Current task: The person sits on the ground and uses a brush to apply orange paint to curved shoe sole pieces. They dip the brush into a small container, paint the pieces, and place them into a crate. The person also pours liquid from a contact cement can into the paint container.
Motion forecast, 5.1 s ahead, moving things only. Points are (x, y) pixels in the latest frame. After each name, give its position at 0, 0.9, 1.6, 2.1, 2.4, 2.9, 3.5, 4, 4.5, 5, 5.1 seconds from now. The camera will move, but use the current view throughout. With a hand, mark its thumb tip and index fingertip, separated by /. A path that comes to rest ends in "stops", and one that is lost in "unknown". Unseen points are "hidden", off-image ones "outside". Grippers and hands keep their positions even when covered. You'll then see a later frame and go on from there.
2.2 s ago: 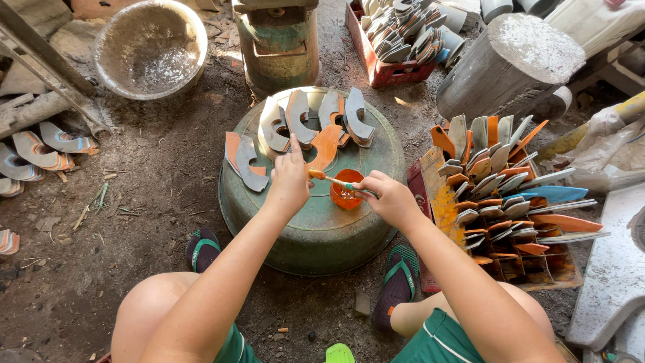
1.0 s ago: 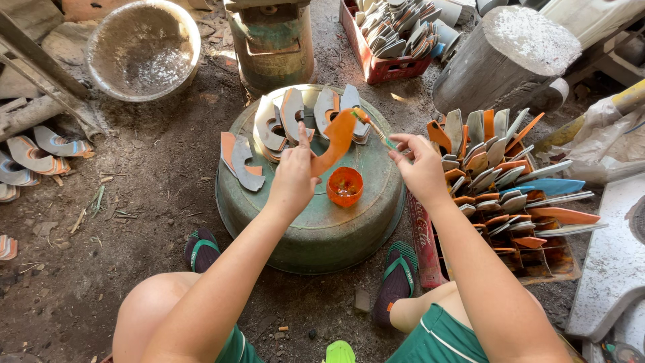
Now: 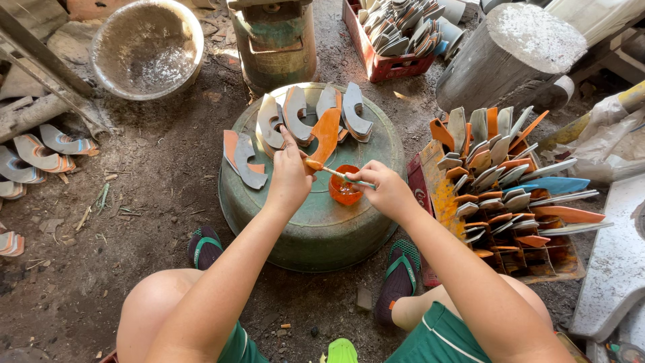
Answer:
curved orange sole piece: (326, 138) (320, 126) (335, 126) (351, 151) (355, 163) (315, 151) (313, 150) (327, 142) (339, 145) stops
green and white toothbrush: (340, 175) (346, 161) (375, 113) (374, 110) (363, 118) (360, 181) (370, 167) (368, 164) (346, 170) (364, 158) (355, 163)
left hand: (313, 176)/(281, 128) (321, 170)/(274, 125) (352, 161)/(296, 117) (325, 172)/(331, 131) (321, 176)/(330, 142) (300, 184)/(287, 158) (310, 185)/(290, 166) (316, 174)/(303, 159) (326, 176)/(317, 166) (330, 175)/(320, 166) (333, 178)/(320, 167)
right hand: (359, 187)/(349, 176) (370, 173)/(362, 162) (348, 143)/(361, 127) (370, 145)/(374, 114) (363, 152)/(360, 123) (375, 178)/(376, 178) (388, 168)/(386, 171) (383, 183)/(380, 168) (365, 186)/(362, 171) (366, 178)/(364, 164) (366, 179)/(363, 165)

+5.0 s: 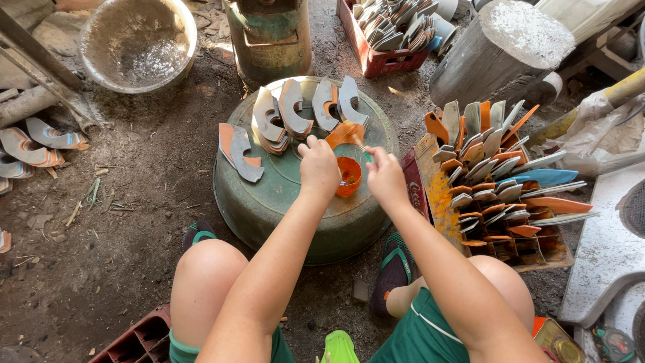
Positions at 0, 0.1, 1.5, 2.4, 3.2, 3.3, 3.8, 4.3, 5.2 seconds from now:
curved orange sole piece: (343, 132) (342, 133) (323, 135) (328, 134) (323, 184) (320, 183) (326, 181) (330, 186) (335, 189)
green and white toothbrush: (364, 147) (354, 153) (360, 140) (354, 148) (342, 172) (353, 168) (383, 163) (360, 178) (364, 154)
left hand: (329, 165)/(320, 155) (332, 168)/(319, 156) (314, 167)/(300, 151) (315, 166)/(302, 149) (309, 185)/(329, 187) (305, 183)/(330, 185) (308, 178)/(337, 183) (310, 180)/(341, 189) (311, 184)/(344, 194)
right hand: (365, 168)/(364, 154) (366, 168)/(362, 154) (378, 160)/(367, 150) (379, 156)/(366, 149) (356, 170)/(357, 170) (365, 169)/(364, 170) (398, 171)/(387, 162) (382, 174)/(370, 168) (392, 160)/(371, 154)

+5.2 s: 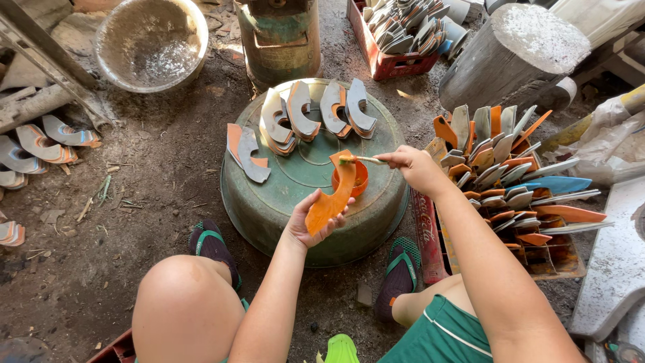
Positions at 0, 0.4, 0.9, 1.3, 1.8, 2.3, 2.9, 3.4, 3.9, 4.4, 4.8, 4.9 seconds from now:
curved orange sole piece: (340, 194) (341, 197) (318, 187) (318, 186) (329, 186) (330, 188) (345, 192) (349, 199) (347, 196) (332, 189) (328, 188) (325, 186)
green and white toothbrush: (370, 159) (369, 157) (357, 170) (365, 162) (398, 138) (378, 171) (381, 158) (378, 169) (383, 157) (364, 182) (356, 180) (347, 195)
left hand: (316, 189)/(349, 199) (322, 193)/(353, 202) (298, 185)/(328, 189) (300, 183)/(330, 187) (312, 183)/(340, 187) (310, 183)/(342, 189) (322, 187)/(353, 196) (329, 192)/(357, 201) (323, 189)/(352, 200) (313, 184)/(341, 192) (307, 182)/(334, 189) (306, 183)/(329, 188)
right hand: (398, 166)/(377, 159) (392, 159)/(375, 151) (367, 171)/(368, 171) (379, 164)/(377, 165) (425, 158)/(410, 145) (396, 180)/(386, 171) (400, 166)/(389, 158) (398, 167)/(386, 161) (402, 164)/(391, 157) (383, 182)/(373, 179) (378, 180)/(366, 176) (372, 187)/(360, 183)

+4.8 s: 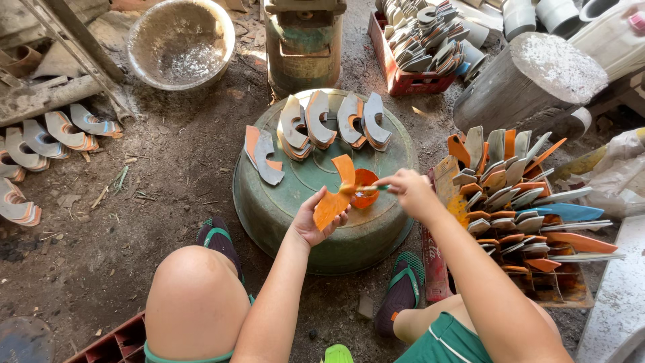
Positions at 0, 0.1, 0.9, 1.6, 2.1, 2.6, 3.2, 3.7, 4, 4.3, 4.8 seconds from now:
curved orange sole piece: (341, 195) (338, 192) (371, 115) (545, 136) outside outside outside outside outside (638, 265) (639, 262)
green and white toothbrush: (370, 189) (360, 203) (375, 190) (397, 189) stops
left hand: (321, 186)/(347, 196) (320, 187)/(342, 194) (340, 153)/(317, 92) (451, 139)/(523, 85) outside outside (595, 253)/(603, 247) (585, 259)/(586, 248) (583, 254)/(586, 247) (578, 245)/(583, 243) (598, 247)/(610, 244)
right hand: (390, 191)/(379, 185) (385, 197)/(372, 192) (385, 191)/(383, 184) (469, 175)/(474, 167) outside outside outside outside (617, 263)/(618, 260) (614, 260)/(615, 263) (610, 256)/(619, 258)

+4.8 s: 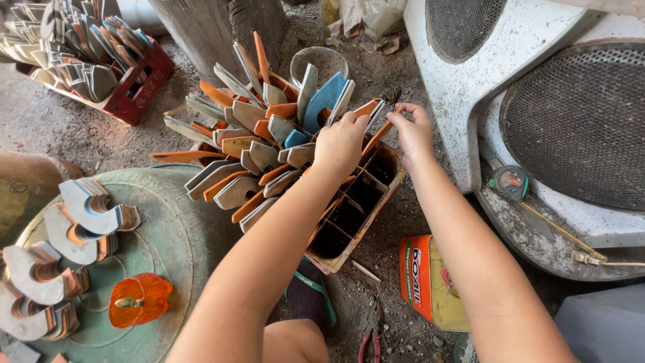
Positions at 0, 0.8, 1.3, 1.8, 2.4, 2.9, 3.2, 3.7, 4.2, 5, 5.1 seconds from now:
Do-All contact cement can: (431, 281) (431, 281) (431, 281) (440, 280) (454, 273) (351, 352) outside outside outside outside outside
round gold can cap: (463, 255) (463, 255) (463, 255) (463, 255) (470, 234) (282, 260) outside (31, 349) (41, 297) hidden hidden
left hand: (359, 133)/(364, 121) outside (9, 356)/outside (260, 298)/(257, 268) (171, 316)/(158, 291) outside outside (116, 338)/(92, 308) (49, 309)/(35, 275) (12, 323)/(30, 303) (88, 301)/(98, 286)
right hand: (388, 115)/(398, 105) (407, 95)/(415, 83) (465, 161)/(477, 147) (418, 295)/(488, 281) (458, 270)/(527, 271) (371, 348)/(414, 260) outside/(114, 337) outside/(104, 313) outside/(107, 330) outside/(149, 320) outside/(167, 310)

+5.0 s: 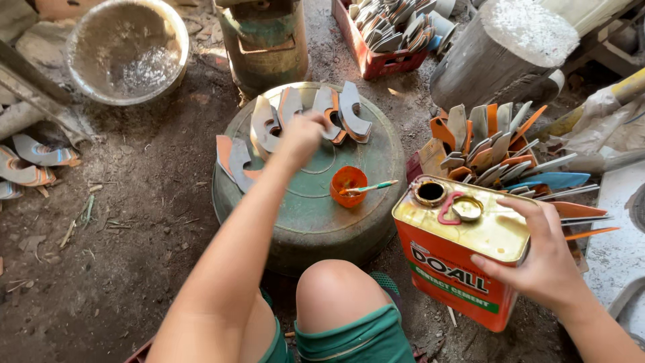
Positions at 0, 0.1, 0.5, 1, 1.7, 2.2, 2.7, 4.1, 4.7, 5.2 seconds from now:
small orange cup: (349, 188) (349, 188) (349, 188) (349, 188) (355, 181) (369, 185) (368, 187) (366, 188) (358, 185) (358, 186)
Do-All contact cement can: (460, 254) (464, 255) (442, 252) (423, 233) (418, 233) (415, 225) (419, 226) (415, 218) (417, 218) (407, 213)
left hand: (316, 124)/(326, 122) (362, 152)/(358, 149) (393, 196)/(396, 183) (391, 163)/(380, 153) (339, 177)/(332, 177) (365, 190)/(352, 199) (352, 194)/(350, 191) (350, 190)/(346, 184) (345, 195)/(336, 186) (342, 191)/(337, 187)
right hand: (479, 260)/(506, 198) (480, 264)/(504, 201) (458, 261)/(474, 203) (434, 240)/(448, 186) (430, 231)/(438, 179) (419, 219)/(431, 174) (418, 215)/(431, 172) (408, 204)/(416, 160) (411, 202)/(421, 157) (420, 203)/(429, 156)

